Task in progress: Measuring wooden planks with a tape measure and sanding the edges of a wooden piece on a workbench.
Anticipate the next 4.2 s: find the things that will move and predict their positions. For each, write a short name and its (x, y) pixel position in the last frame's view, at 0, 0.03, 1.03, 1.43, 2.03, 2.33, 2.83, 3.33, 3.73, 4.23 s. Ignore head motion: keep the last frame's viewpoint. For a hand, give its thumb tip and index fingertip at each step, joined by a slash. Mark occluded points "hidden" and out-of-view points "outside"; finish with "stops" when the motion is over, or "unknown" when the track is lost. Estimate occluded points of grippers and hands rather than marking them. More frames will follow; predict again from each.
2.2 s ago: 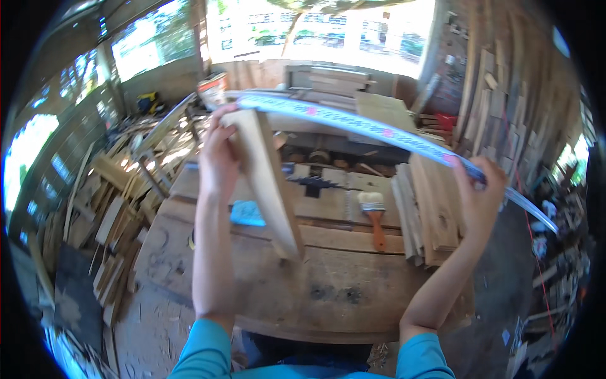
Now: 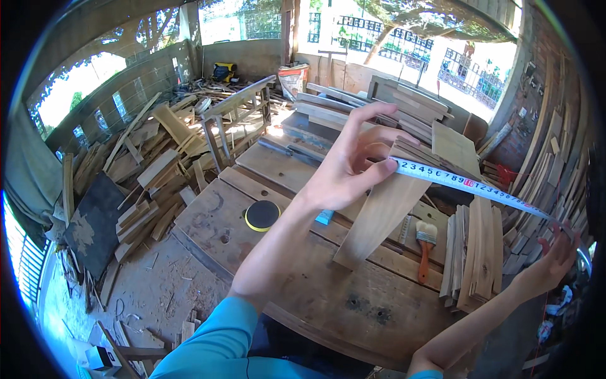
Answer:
wooden plank with slotted ends: (390, 204) (390, 205) (387, 202) (384, 198) (411, 212) (425, 210) (423, 207) (422, 208) (417, 203) (383, 189)
tape measure: (492, 192) (492, 193) (495, 250) (508, 245) (510, 197) (503, 185) (483, 211) (478, 206) (482, 191) (467, 180)
left hand: (393, 166)/(390, 105) (393, 166)/(390, 105) (399, 183)/(395, 109) (394, 162)/(388, 124) (428, 214)/(430, 175) (429, 227)/(432, 193) (430, 223)/(431, 189) (424, 226)/(428, 191) (420, 220)/(429, 186) (393, 202)/(398, 182)

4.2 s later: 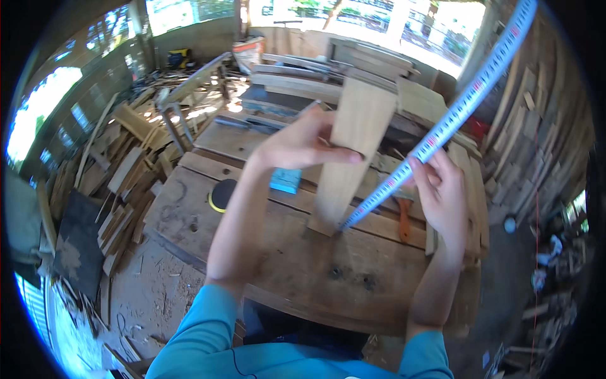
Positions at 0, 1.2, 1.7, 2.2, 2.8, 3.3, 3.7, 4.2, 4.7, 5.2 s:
wooden plank with slotted ends: (350, 147) (364, 145) (375, 145) (375, 146) (377, 147) stops
tape measure: (443, 131) (405, 136) (408, 142) (410, 147) (418, 152) (414, 155) stops
left hand: (362, 160)/(366, 138) (374, 157)/(374, 121) (384, 158)/(382, 120) (384, 159)/(382, 122) (386, 162)/(384, 123) (386, 176)/(389, 131) (387, 176)/(389, 130) (387, 174)/(390, 129) stops
right hand: (414, 161)/(415, 158) (391, 156)/(392, 151) (399, 152)/(402, 142) (402, 153)/(406, 149) (413, 157)/(415, 154) (409, 159)/(411, 153) (408, 160)/(411, 152) (407, 161)/(409, 156) (405, 162)/(409, 159) (405, 164)/(409, 162)

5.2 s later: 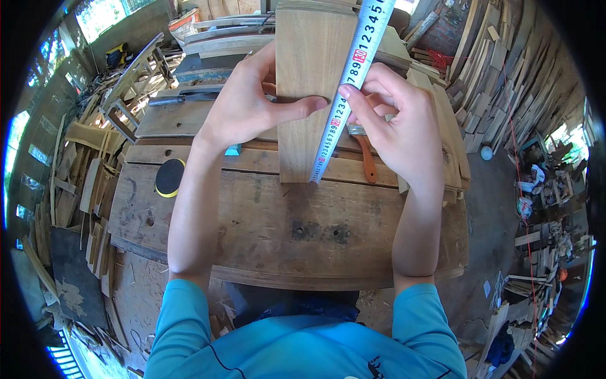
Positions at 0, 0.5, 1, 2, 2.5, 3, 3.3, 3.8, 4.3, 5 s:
left hand: (319, 106)/(314, 57) (319, 107)/(314, 56) (321, 110)/(313, 53) (328, 114)/(312, 43) (327, 114)/(311, 45) (329, 114)/(313, 49) (330, 114)/(314, 51) (335, 115)/(316, 53) stops

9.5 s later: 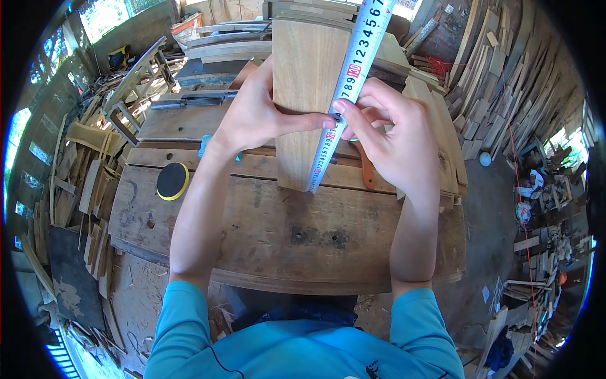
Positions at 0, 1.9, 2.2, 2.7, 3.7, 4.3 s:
wooden plank with slotted ends: (302, 98) (314, 105) (315, 104) (315, 105) (310, 105) (305, 112)
tape measure: (347, 90) (362, 81) (362, 81) (362, 80) (355, 73) (347, 82)
left hand: (328, 126)/(315, 63) (337, 136)/(318, 54) (336, 134)/(312, 51) (335, 134)/(312, 53) (330, 139)/(311, 52) (319, 155)/(324, 67)

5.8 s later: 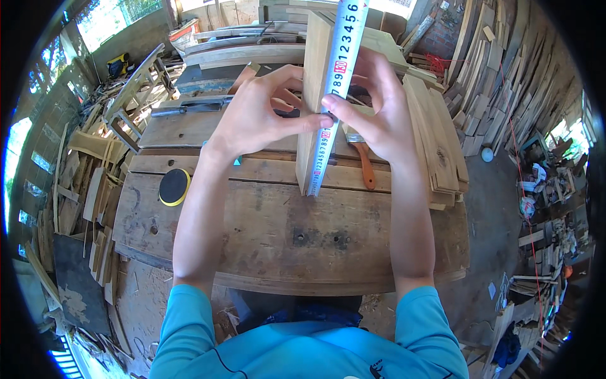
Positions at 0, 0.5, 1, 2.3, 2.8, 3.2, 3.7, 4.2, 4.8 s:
wooden plank with slotted ends: (313, 102) (312, 98) (311, 97) (310, 98) (312, 102) (318, 107) (320, 106) (319, 110) (297, 105)
tape measure: (336, 87) (341, 87) (338, 85) (339, 85) (341, 89) (351, 97) (352, 98) (353, 97) (433, 54)
left hand: (325, 126)/(311, 85) (319, 110)/(305, 64) (327, 115)/(303, 64) (326, 117)/(302, 65) (327, 128)/(307, 68) (331, 137)/(314, 75) (332, 136)/(314, 74) (333, 137)/(313, 76) (306, 137)/(311, 78)
right hand: (324, 102)/(343, 51) (335, 90)/(333, 84) (330, 93)/(331, 88) (332, 93)/(333, 87) (332, 100)/(337, 96) (339, 113)/(344, 103) (338, 116)/(344, 107) (338, 117)/(346, 110) (426, 67)/(405, 54)

